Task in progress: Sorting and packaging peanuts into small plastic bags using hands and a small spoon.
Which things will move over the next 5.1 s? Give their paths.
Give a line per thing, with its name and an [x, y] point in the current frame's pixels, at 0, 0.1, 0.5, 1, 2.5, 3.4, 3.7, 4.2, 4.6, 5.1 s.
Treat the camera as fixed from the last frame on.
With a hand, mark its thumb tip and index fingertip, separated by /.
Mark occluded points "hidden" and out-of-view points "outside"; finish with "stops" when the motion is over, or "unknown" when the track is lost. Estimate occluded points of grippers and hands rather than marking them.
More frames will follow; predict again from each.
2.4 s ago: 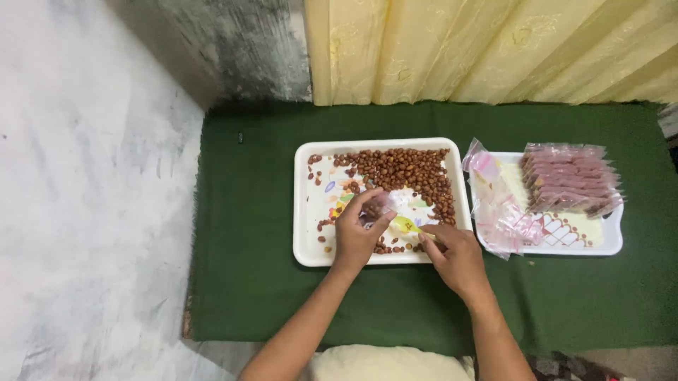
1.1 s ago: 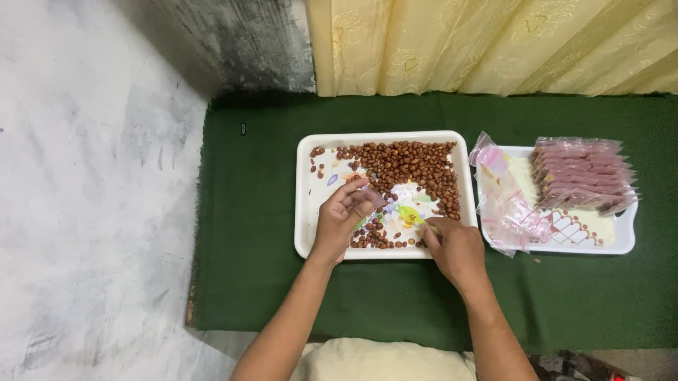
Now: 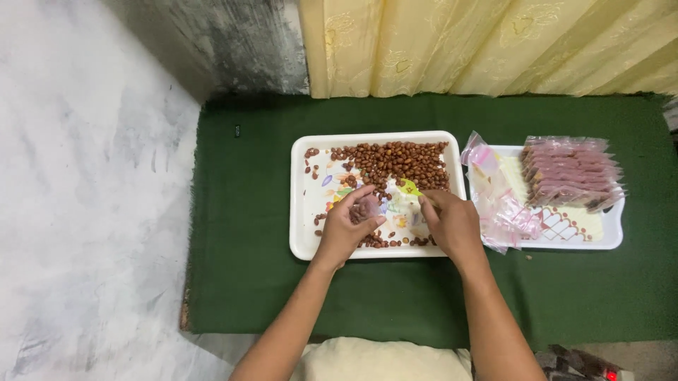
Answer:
small yellow-green plastic spoon: [414, 192] [419, 193] [425, 200] [416, 204] [425, 209] stops
small clear zip bag: [366, 208] [369, 208] [374, 206] [380, 206] [393, 220] [423, 226] [446, 232] [627, 218] [603, 201] [594, 199]
left hand: [386, 220]/[372, 188] [389, 222]/[377, 190] [394, 216]/[386, 190] [399, 219]/[391, 190] [410, 226]/[408, 195] [429, 238]/[425, 208] [452, 248]/[450, 219] [442, 245]/[448, 219] stops
right hand: [426, 202]/[420, 196] [429, 203]/[427, 198] [436, 212]/[435, 204] [426, 217]/[424, 207] [410, 224]/[397, 211] [435, 233]/[435, 227] [455, 240]/[455, 228] [631, 222]/[631, 213] [614, 212]/[609, 200] [604, 209]/[599, 197]

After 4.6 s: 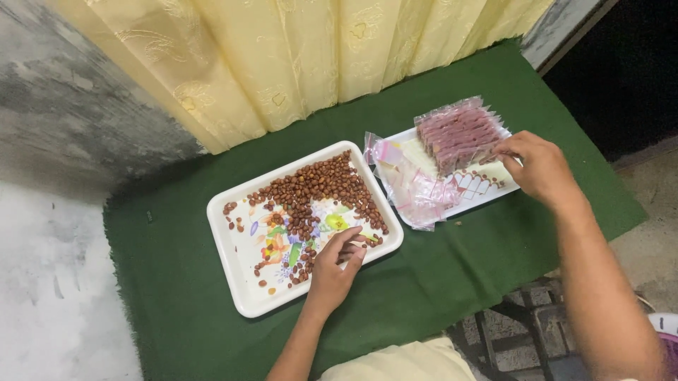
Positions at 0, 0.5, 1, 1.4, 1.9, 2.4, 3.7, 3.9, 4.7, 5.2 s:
right hand: [505, 161]/[497, 152] [498, 161]/[490, 152] [494, 161]/[487, 148] [506, 176]/[511, 163] [494, 172]/[498, 171] [477, 175]/[490, 180] [501, 175]/[502, 166] [504, 174]/[504, 163] [448, 197]/[454, 189] [415, 187]/[419, 158]

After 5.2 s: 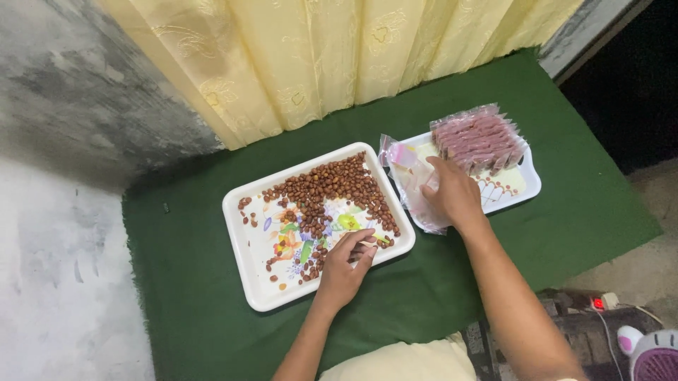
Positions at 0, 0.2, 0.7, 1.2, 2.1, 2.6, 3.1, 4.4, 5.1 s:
small clear zip bag: [430, 179] [429, 179] [368, 222] [353, 238] [350, 245] [342, 247] [338, 247] [349, 242] [342, 256]
left hand: [375, 249]/[374, 232] [374, 249]/[374, 231] [362, 235]/[348, 208] [365, 251]/[358, 216] [361, 259]/[350, 230] [357, 258]/[351, 231] [350, 258]/[343, 231] [343, 259]/[338, 229] [360, 262]/[352, 235]
right hand: [424, 189]/[429, 161] [424, 187]/[430, 162] [379, 236]/[370, 209] [366, 248]/[354, 225] [366, 255]/[361, 229] [359, 259]/[353, 234] [357, 255]/[355, 238] [364, 243]/[361, 242] [352, 255]/[348, 254]

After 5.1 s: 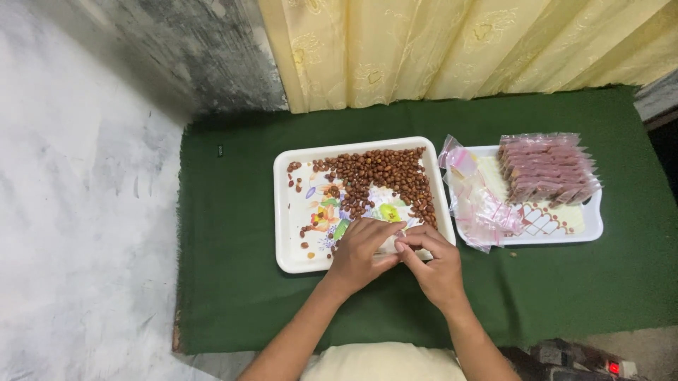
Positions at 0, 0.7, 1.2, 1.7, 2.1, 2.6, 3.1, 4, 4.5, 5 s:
small yellow-green plastic spoon: [392, 215] [392, 215] [384, 222] [374, 213] [382, 205] [374, 212] [347, 221] [344, 240] [349, 250] [341, 249]
small clear zip bag: [390, 242] [363, 230] [356, 225] [355, 225] [355, 224] [355, 225] [351, 229] [337, 215] stops
left hand: [405, 254]/[406, 225] [382, 238]/[376, 209] [377, 234]/[365, 202] [374, 232]/[360, 203] [375, 234]/[362, 203] [377, 236]/[365, 206] [377, 239]/[366, 208] [355, 218]/[345, 197] [353, 219]/[345, 200] [349, 219]/[343, 201]
right hand: [399, 244]/[395, 242] [411, 236]/[413, 222] [403, 231]/[404, 228] [396, 220]/[394, 220] [402, 216]/[403, 209] [411, 224]/[407, 215] [393, 232]/[387, 224] [374, 253]/[369, 248] [386, 256]/[380, 254] [375, 257]/[368, 254]

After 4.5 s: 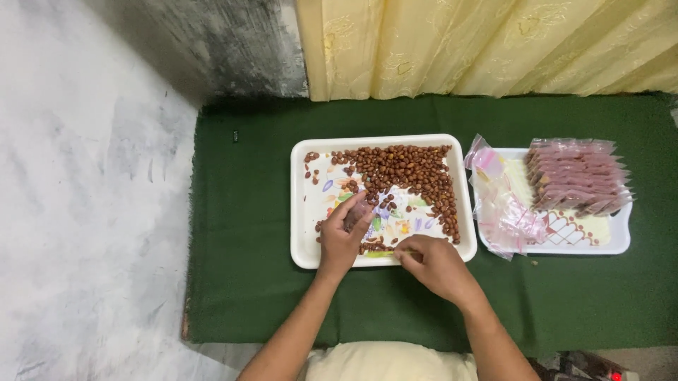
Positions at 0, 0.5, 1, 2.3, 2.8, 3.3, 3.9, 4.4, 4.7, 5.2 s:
small yellow-green plastic spoon: [383, 254] [375, 253] [389, 240] [412, 216] [420, 207] [402, 223] [418, 224] [426, 205] [428, 209] [419, 203]
small clear zip bag: [358, 213] [355, 213] [349, 212] [362, 214] [369, 219] [374, 220] [356, 214] [363, 215] stops
left hand: [374, 216]/[365, 194] [369, 216]/[363, 196] [363, 210]/[356, 192] [380, 218]/[369, 195] [389, 228]/[379, 200] [395, 232]/[387, 203] [370, 218]/[362, 195] [383, 224]/[370, 198] [387, 227]/[376, 199] [385, 226]/[376, 200]
right hand: [404, 255]/[397, 253] [393, 256]/[386, 251] [398, 243]/[393, 244] [418, 223]/[424, 232] [428, 217]/[427, 215] [408, 233]/[409, 225] [429, 234]/[427, 237] [433, 212]/[433, 222] [438, 220]/[435, 215] [426, 210]/[429, 219]

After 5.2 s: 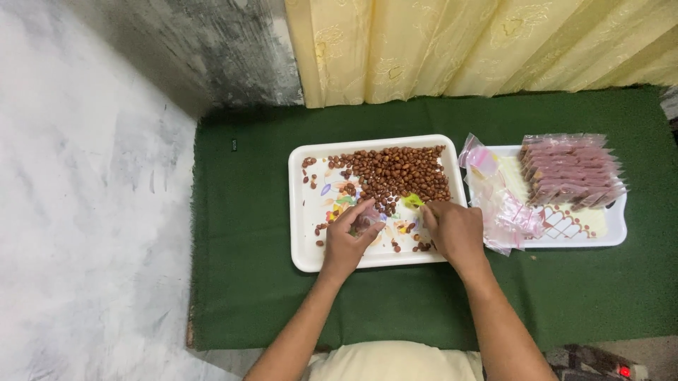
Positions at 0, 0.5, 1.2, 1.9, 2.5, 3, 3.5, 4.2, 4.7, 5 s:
small yellow-green plastic spoon: [417, 203] [428, 206] [395, 222] [427, 214] [429, 211] [408, 224] [423, 217] [413, 227] [420, 222] [417, 218]
left hand: [384, 227]/[375, 201] [386, 227]/[375, 201] [391, 233]/[380, 204] [383, 225]/[374, 200] [387, 228]/[377, 202] [393, 237]/[384, 207] [371, 214]/[366, 196] [387, 229]/[377, 200] [375, 217]/[371, 197] [372, 213]/[369, 196]
right hand: [425, 210]/[428, 218] [437, 215]/[433, 213] [406, 233]/[405, 227] [436, 225]/[440, 236] [436, 220]/[435, 226] [415, 231]/[414, 226] [438, 232]/[429, 219] [426, 237]/[420, 229] [432, 234]/[429, 229] [427, 225]/[426, 225]

